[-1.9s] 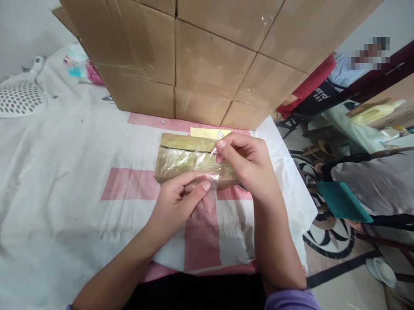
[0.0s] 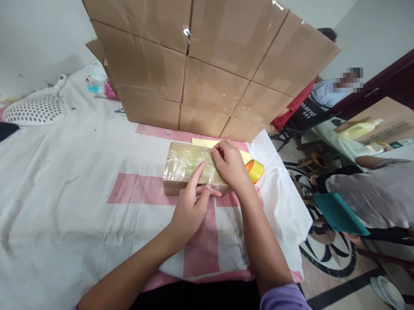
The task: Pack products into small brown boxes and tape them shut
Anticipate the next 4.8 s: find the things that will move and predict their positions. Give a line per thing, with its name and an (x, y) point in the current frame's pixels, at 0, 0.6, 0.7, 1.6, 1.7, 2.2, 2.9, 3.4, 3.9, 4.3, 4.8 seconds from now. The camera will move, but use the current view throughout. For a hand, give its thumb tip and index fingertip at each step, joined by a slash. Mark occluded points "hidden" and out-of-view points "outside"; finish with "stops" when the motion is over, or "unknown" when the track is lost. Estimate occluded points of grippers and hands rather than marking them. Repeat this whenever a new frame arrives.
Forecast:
left hand: (210, 185)/(203, 163) (207, 182)/(203, 162) (205, 180)/(201, 160) (206, 184)/(196, 161) (206, 183)/(197, 161) (206, 184)/(208, 171) (205, 186)/(215, 176) (207, 186)/(215, 176) (204, 187)/(214, 176) (202, 187)/(212, 177) (192, 185)/(190, 170)
right hand: (215, 149)/(213, 155) (217, 148)/(214, 154) (218, 148)/(215, 153) (216, 149)/(214, 153) (216, 149)/(214, 153) (218, 148)/(214, 152) (213, 150)/(211, 148) (210, 152)/(210, 151) (213, 151)/(209, 151) (217, 158)/(216, 150) (221, 190)/(226, 155)

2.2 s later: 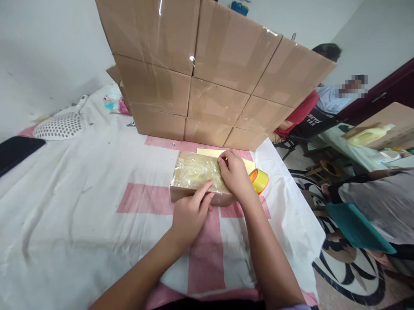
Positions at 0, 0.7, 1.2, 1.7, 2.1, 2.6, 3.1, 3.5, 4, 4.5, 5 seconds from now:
small brown cardboard box: (203, 177) (202, 177) (203, 177) (203, 177) (206, 177) (207, 176) (260, 152) (286, 140) (287, 135) stops
small brown cardboard box: (114, 75) (114, 75) (114, 75) (114, 75) (114, 75) (114, 75) (114, 75) (114, 75) (114, 75) (117, 69) (55, 31)
left hand: (210, 194)/(212, 181) (209, 197)/(219, 186) (211, 196)/(219, 187) (208, 197)/(218, 187) (207, 198)/(215, 188) (196, 195)/(194, 180) (203, 203)/(205, 197) (203, 202)/(205, 198) (158, 168)/(166, 167) (140, 88)/(138, 84) (78, 62)/(80, 61)
right hand: (221, 158)/(218, 162) (217, 160)/(215, 159) (214, 162)/(213, 162) (217, 162)/(213, 161) (220, 169)/(220, 161) (225, 201)/(229, 165) unknown

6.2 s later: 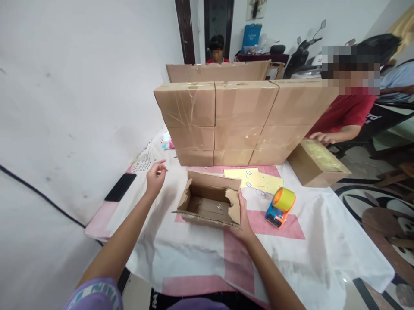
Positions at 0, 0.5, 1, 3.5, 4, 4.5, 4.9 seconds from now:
small brown cardboard box: (210, 202) (209, 200) (210, 194) (210, 209) (213, 198) stops
pink wet wipes pack: (169, 143) (169, 143) (169, 143) (153, 147) (206, 184) (217, 205) (217, 204)
left hand: (168, 169)/(167, 167) (187, 148)/(182, 141) (188, 171)/(186, 164) (154, 153)/(149, 149) (191, 192)/(207, 184) (204, 210)/(211, 199) (163, 211)/(168, 187)
right hand: (225, 225)/(239, 193) (225, 226)/(238, 196) (237, 219)/(241, 195) (241, 199)/(238, 205) (243, 204)/(238, 207) (244, 205)/(239, 207) (249, 206)/(245, 195)

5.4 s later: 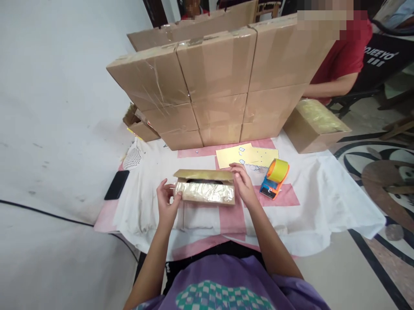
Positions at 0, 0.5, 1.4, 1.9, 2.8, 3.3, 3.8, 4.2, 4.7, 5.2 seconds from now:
orange and blue tape dispenser with yellow tape: (274, 178) (274, 178) (258, 217) (291, 198) (266, 193) (255, 191) stops
strip of clear tape: hidden hidden hidden (266, 227) (218, 229) (213, 221) (222, 215) (196, 205) (205, 186) hidden
left hand: (178, 191)/(166, 179) (204, 197)/(201, 181) (252, 244)/(250, 229) (261, 239)/(262, 246) (217, 220)/(221, 222) (212, 209)/(216, 209) (214, 218)/(217, 208) (186, 215)/(183, 198) (204, 203)/(206, 192) (200, 205)/(204, 197)
right hand: (235, 174)/(229, 172) (251, 175)/(253, 167) (278, 220)/(254, 215) (325, 197)/(299, 205) unknown

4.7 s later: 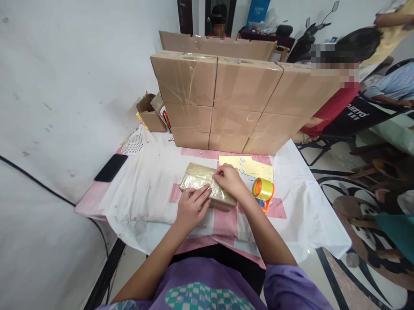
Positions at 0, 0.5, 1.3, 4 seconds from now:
small brown cardboard box: (208, 187) (208, 189) (297, 191) (295, 145)
brown cardboard box with torn flaps: (153, 114) (153, 114) (153, 114) (200, 204)
right hand: (214, 175)/(215, 174) (223, 219)/(233, 183) (339, 221)/(346, 207) (221, 228)/(216, 204)

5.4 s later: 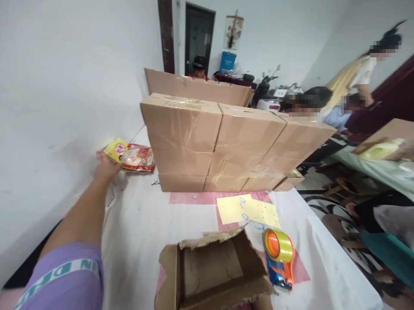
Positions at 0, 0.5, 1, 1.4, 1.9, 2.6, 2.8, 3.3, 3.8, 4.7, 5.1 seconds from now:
brown cardboard box with torn flaps: hidden hidden (206, 267) (208, 266) (208, 267) (211, 271) (210, 275) (208, 276) (209, 276) (207, 277) (220, 288)
yellow snack carton: (116, 151) (101, 146) outside outside (237, 285) (240, 292) (237, 280) (227, 276) (223, 274) (218, 277) (221, 284)
left hand: (127, 156)/(108, 153) (104, 155)/(89, 154) outside/(118, 307) (205, 298)/(205, 292) (196, 276)/(203, 251) (202, 281)/(205, 266) (199, 280)/(202, 260) (194, 283)/(197, 267) (191, 283)/(195, 268) (198, 281)/(202, 255) outside/(162, 262)

